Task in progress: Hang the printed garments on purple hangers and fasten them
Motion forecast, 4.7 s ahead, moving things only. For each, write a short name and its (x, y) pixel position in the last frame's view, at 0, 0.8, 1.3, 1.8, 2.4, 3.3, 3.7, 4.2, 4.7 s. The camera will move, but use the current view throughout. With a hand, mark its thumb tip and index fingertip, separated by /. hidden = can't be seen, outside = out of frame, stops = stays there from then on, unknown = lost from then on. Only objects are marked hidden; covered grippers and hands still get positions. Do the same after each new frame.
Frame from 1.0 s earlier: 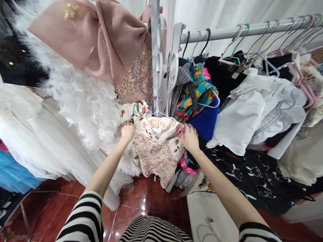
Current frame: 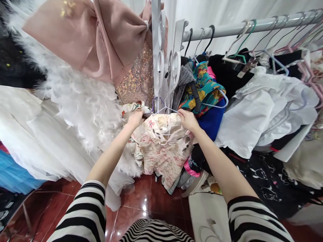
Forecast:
cream and pink floral top: (164, 147) (163, 146) (164, 148) (163, 148) (163, 147) (155, 145) (155, 143) (159, 146) (158, 148)
purple wire hanger: (153, 110) (153, 110) (153, 110) (153, 110) (153, 114) (138, 118) (134, 114) (119, 117) hidden
left hand: (142, 119)/(142, 115) (130, 122)/(126, 118) (129, 123)/(127, 120) (126, 123)/(132, 115) (130, 132)/(132, 133) (114, 124)/(112, 129) (109, 116)/(106, 123) (93, 137)/(92, 139) (85, 140)/(79, 145)
right hand: (176, 114)/(175, 118) (176, 114)/(178, 117) (175, 116)/(174, 120) (174, 116)/(173, 120) (174, 116)/(174, 120) (172, 118)/(173, 120) (173, 115)/(175, 118) (171, 117)/(172, 120) (169, 119)/(171, 121)

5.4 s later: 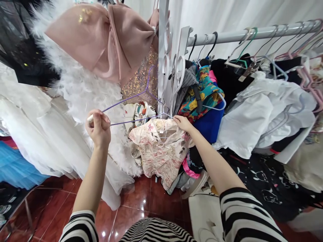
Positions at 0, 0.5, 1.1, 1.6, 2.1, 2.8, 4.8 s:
purple wire hanger: (139, 108) (147, 118) (158, 132) (169, 135) (161, 126) (154, 125) (165, 144)
right hand: (172, 119)/(173, 122) (171, 120)/(170, 123) (153, 119)/(151, 121) (159, 127)/(162, 127) (156, 112)/(154, 122) (148, 113)/(150, 123) (157, 134)/(165, 135)

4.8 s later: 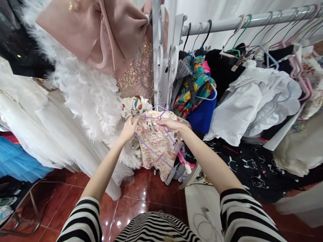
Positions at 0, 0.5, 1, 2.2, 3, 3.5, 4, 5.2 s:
purple wire hanger: (160, 134) (158, 125) (158, 120) (154, 117) (159, 131) (163, 133) (155, 144) (151, 126)
left hand: (131, 131)/(138, 118) (132, 127)/(136, 118) (134, 111)/(139, 110) (132, 96)/(135, 98) (135, 115)/(139, 115) (155, 120)/(155, 120) (158, 127)/(161, 125) (152, 112)/(150, 115)
right hand: (152, 125)/(159, 125) (160, 116)/(164, 121) (168, 115)/(170, 118) (166, 117)/(163, 119) (165, 126)/(167, 132) (161, 127)/(163, 131) (158, 129)/(156, 123) (168, 121)/(167, 125)

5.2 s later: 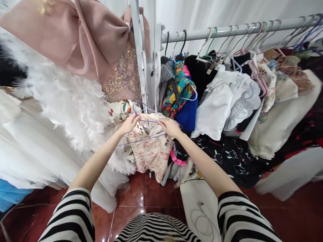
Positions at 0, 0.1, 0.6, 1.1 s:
purple wire hanger: (141, 130) (143, 127) (140, 116) (143, 116)
left hand: (141, 116)/(140, 119) (143, 112)/(141, 116) (141, 98)/(137, 102) (146, 99)/(144, 102)
right hand: (158, 123)/(157, 127) (161, 122)/(159, 125) (165, 110)/(158, 109) (168, 113)/(162, 114)

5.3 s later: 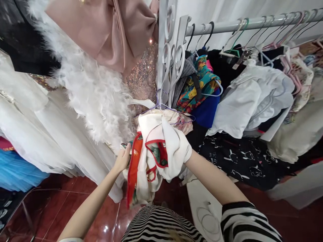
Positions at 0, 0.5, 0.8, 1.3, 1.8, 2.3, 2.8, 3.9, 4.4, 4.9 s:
white printed garment with red trim: (155, 155) (177, 145) (179, 141) (165, 142) (170, 136) (176, 135) (192, 138) (179, 135) (177, 137) (187, 145)
left hand: (131, 143)/(130, 152) (161, 136)/(159, 134) (158, 117)/(162, 119) (165, 118)/(171, 116) (145, 125)/(147, 127) (155, 119)/(159, 117) (175, 116)/(179, 115) (170, 126)/(169, 130) (165, 128)/(163, 131) (170, 129)/(167, 131)

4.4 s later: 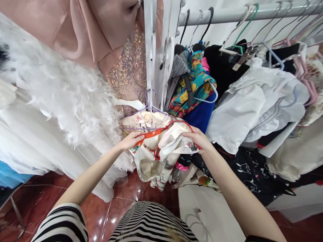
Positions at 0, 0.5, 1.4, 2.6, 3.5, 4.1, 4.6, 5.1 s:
white printed garment with red trim: (160, 149) (170, 159) (165, 175) (157, 167) (170, 161) (169, 159) (169, 159) (167, 156)
left hand: (148, 138)/(147, 140) (153, 139)/(151, 141) (145, 147)/(144, 147) (134, 147)/(131, 146) (141, 136)/(140, 139) (157, 117)/(161, 113) (153, 114)/(154, 114) (153, 114)/(155, 115)
right hand: (178, 134)/(176, 126) (186, 146)/(181, 138) (182, 162)/(188, 167) (178, 146)/(186, 152) (194, 139)/(196, 139) (175, 133)/(175, 131) (181, 133)/(181, 130) (177, 126)/(174, 121)

